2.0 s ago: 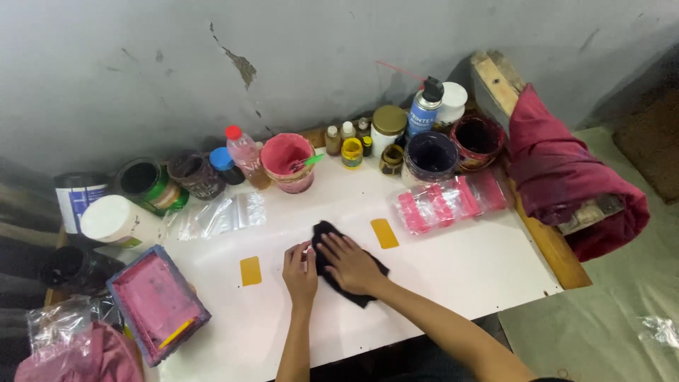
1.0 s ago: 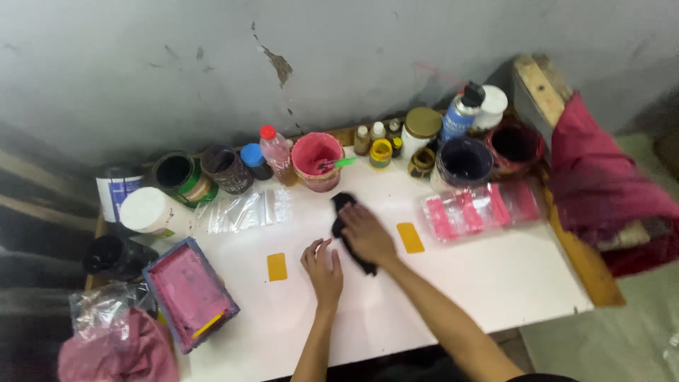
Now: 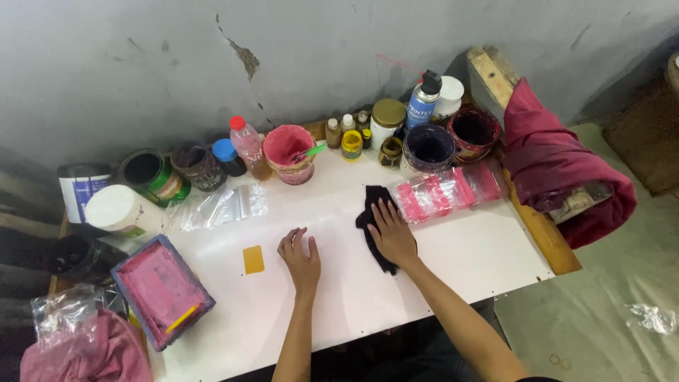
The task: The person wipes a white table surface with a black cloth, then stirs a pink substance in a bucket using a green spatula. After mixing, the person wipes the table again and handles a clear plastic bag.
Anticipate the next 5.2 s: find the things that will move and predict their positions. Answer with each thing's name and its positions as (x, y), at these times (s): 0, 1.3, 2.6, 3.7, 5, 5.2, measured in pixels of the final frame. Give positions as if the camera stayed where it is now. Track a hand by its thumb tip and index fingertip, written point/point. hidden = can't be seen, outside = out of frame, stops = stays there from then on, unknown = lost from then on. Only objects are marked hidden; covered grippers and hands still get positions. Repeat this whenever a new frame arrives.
black cloth: (380, 226) (287, 235) (299, 253) (356, 217) (295, 243) (309, 249)
left hand: (310, 239)/(306, 230) (263, 271)/(255, 263) (256, 278)/(248, 272) (293, 255)/(290, 248) (276, 257)/(269, 248) (274, 259)/(269, 250)
right hand: (370, 227)/(373, 206) (276, 235)/(271, 216) (285, 262)/(283, 239) (344, 216)/(347, 194) (280, 256)/(275, 231) (301, 255)/(293, 235)

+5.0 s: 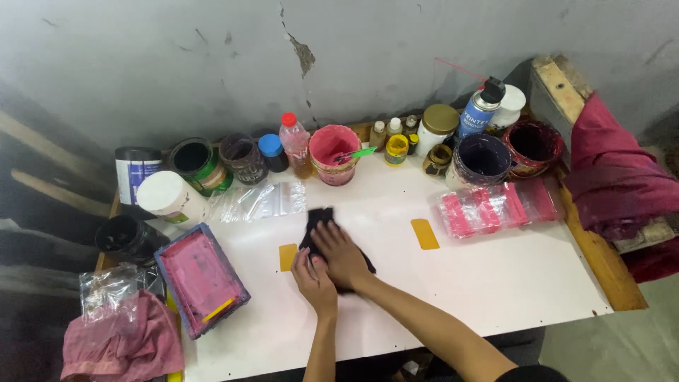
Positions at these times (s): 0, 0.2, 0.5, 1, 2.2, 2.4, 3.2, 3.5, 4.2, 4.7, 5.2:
black cloth: (331, 247) (346, 255) (399, 206) (355, 252) (283, 321) (295, 306) (320, 246) (384, 230) (389, 217) (395, 303) (414, 309)
left hand: (314, 261)/(307, 250) (312, 262)/(307, 252) (314, 262)/(312, 252) (317, 260)/(314, 251) (311, 285)/(315, 275) (300, 292)/(301, 282) (292, 300)/(291, 288) (298, 296)/(299, 285) (333, 263)/(324, 253) (387, 282)/(376, 259) (393, 292)/(392, 284)
right hand: (315, 259)/(312, 233) (338, 261)/(330, 240) (387, 201)/(395, 182) (336, 253)/(342, 228) (288, 311)/(282, 290) (284, 320)/(276, 310) (307, 245)/(305, 225) (370, 227)/(381, 207) (380, 211)/(386, 190) (382, 304)/(372, 281) (402, 300)/(397, 277)

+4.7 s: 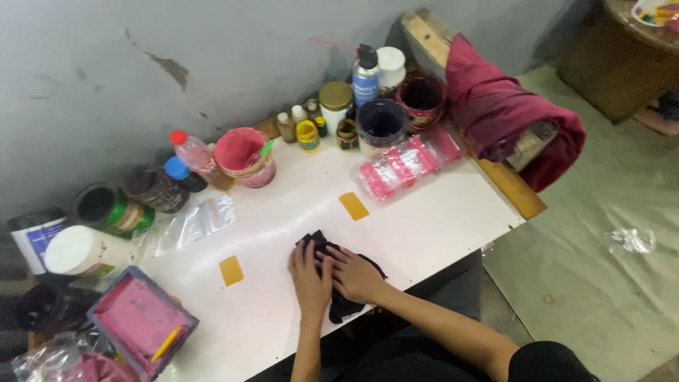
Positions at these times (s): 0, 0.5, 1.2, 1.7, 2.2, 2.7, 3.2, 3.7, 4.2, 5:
black cloth: (339, 276) (358, 275) (325, 281) (323, 282) (296, 293) (321, 298) (387, 249) (367, 290) (251, 284) (263, 240)
left hand: (326, 260)/(311, 242) (335, 267)/(333, 260) (286, 265)/(289, 269) (284, 267)/(288, 264) (267, 278)/(277, 246) (260, 281)/(284, 247) (256, 291)/(276, 255) (225, 310)/(236, 279) (212, 326)/(215, 311) (219, 317)/(223, 305)
right hand: (328, 281)/(314, 263) (345, 271)/(336, 253) (310, 293)/(308, 283) (322, 267)/(312, 258) (286, 301)/(272, 289) (320, 308)/(307, 293) (375, 248)/(367, 235) (355, 299)/(346, 294) (234, 304)/(227, 290) (257, 242)/(255, 231)

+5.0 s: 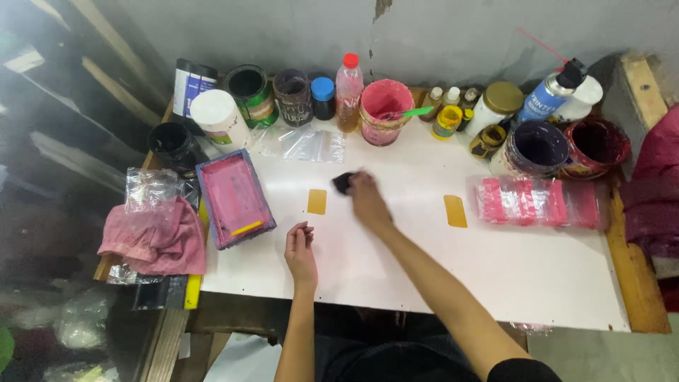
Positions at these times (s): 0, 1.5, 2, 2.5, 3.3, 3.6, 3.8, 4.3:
black cloth: (355, 191) (392, 170) (387, 204) (431, 186) (499, 267) (474, 254) (444, 232) (408, 140)
pink ink bucket: (385, 111) (385, 111) (385, 111) (385, 111) (390, 107) (395, 124) (365, 170) (341, 199)
green-handled spatula: (408, 112) (408, 112) (408, 112) (408, 112) (404, 118) (406, 135) (376, 186) (358, 218)
left hand: (297, 231)/(305, 223) (306, 228)/(313, 222) (309, 227)/(315, 222) (324, 217)/(327, 212) (422, 120)/(379, 102) (430, 140)/(389, 109) (400, 183)/(351, 165) (374, 207)/(328, 178)
right hand: (351, 189)/(352, 179) (384, 164)/(369, 155) (370, 207)/(364, 187) (424, 179)/(435, 161) (480, 278)/(496, 258) (451, 269)/(465, 243) (421, 239)/(430, 213) (398, 135)/(399, 121)

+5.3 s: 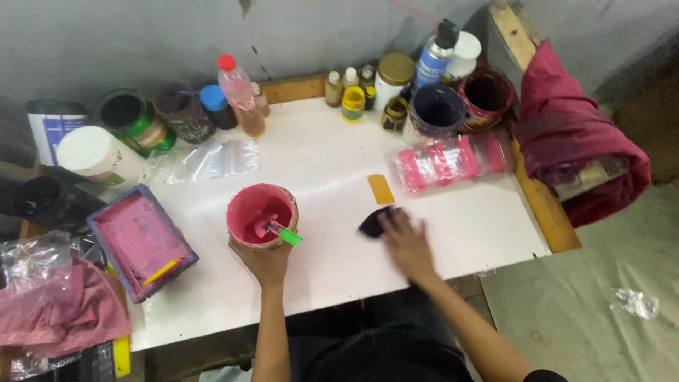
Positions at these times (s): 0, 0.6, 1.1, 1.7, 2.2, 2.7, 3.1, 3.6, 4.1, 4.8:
black cloth: (386, 229) (366, 237) (481, 206) (443, 226) (441, 232) stops
pink ink bucket: (262, 218) (264, 219) (263, 218) (281, 214) (318, 229) (305, 221) (309, 228) (311, 228) (312, 227) (319, 227)
green-handled spatula: (281, 231) (280, 234) (281, 232) (303, 231) (340, 256) (334, 234) (342, 249) (330, 262) (338, 265) (346, 259)
left hand: (297, 227)/(236, 219) (303, 225)/(249, 216) (304, 224)/(252, 217) (312, 229)/(259, 209) (332, 239)/(284, 224) (329, 235)/(270, 222) (336, 241)/(281, 224) (333, 244)/(280, 223) (333, 243)/(281, 222) (327, 239)/(293, 222)
right hand: (384, 237)/(379, 216) (342, 249)/(351, 222) (474, 200)/(477, 185) (430, 224)/(423, 208) (358, 275)/(355, 249) (335, 242)/(346, 232) (341, 255)/(333, 248) (329, 274)/(321, 265) (335, 276)/(325, 266) (345, 268)/(335, 259)

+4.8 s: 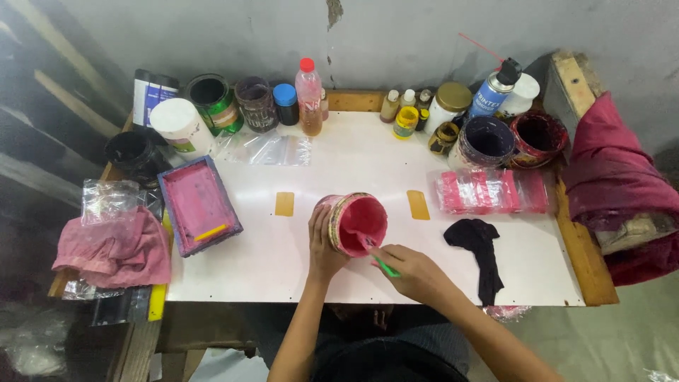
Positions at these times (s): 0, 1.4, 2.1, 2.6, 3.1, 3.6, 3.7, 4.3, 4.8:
green-handled spatula: (377, 256) (395, 235) (407, 237) (400, 251) (404, 241) (382, 259) (385, 251) (377, 246) (356, 260)
right hand: (376, 262)/(368, 251) (398, 246)/(391, 237) (411, 245)/(401, 237) (407, 255)/(397, 250) (409, 246)/(400, 241) (392, 260)/(381, 254) (395, 254)/(384, 245) (373, 252)/(368, 241) (355, 267)/(348, 256)

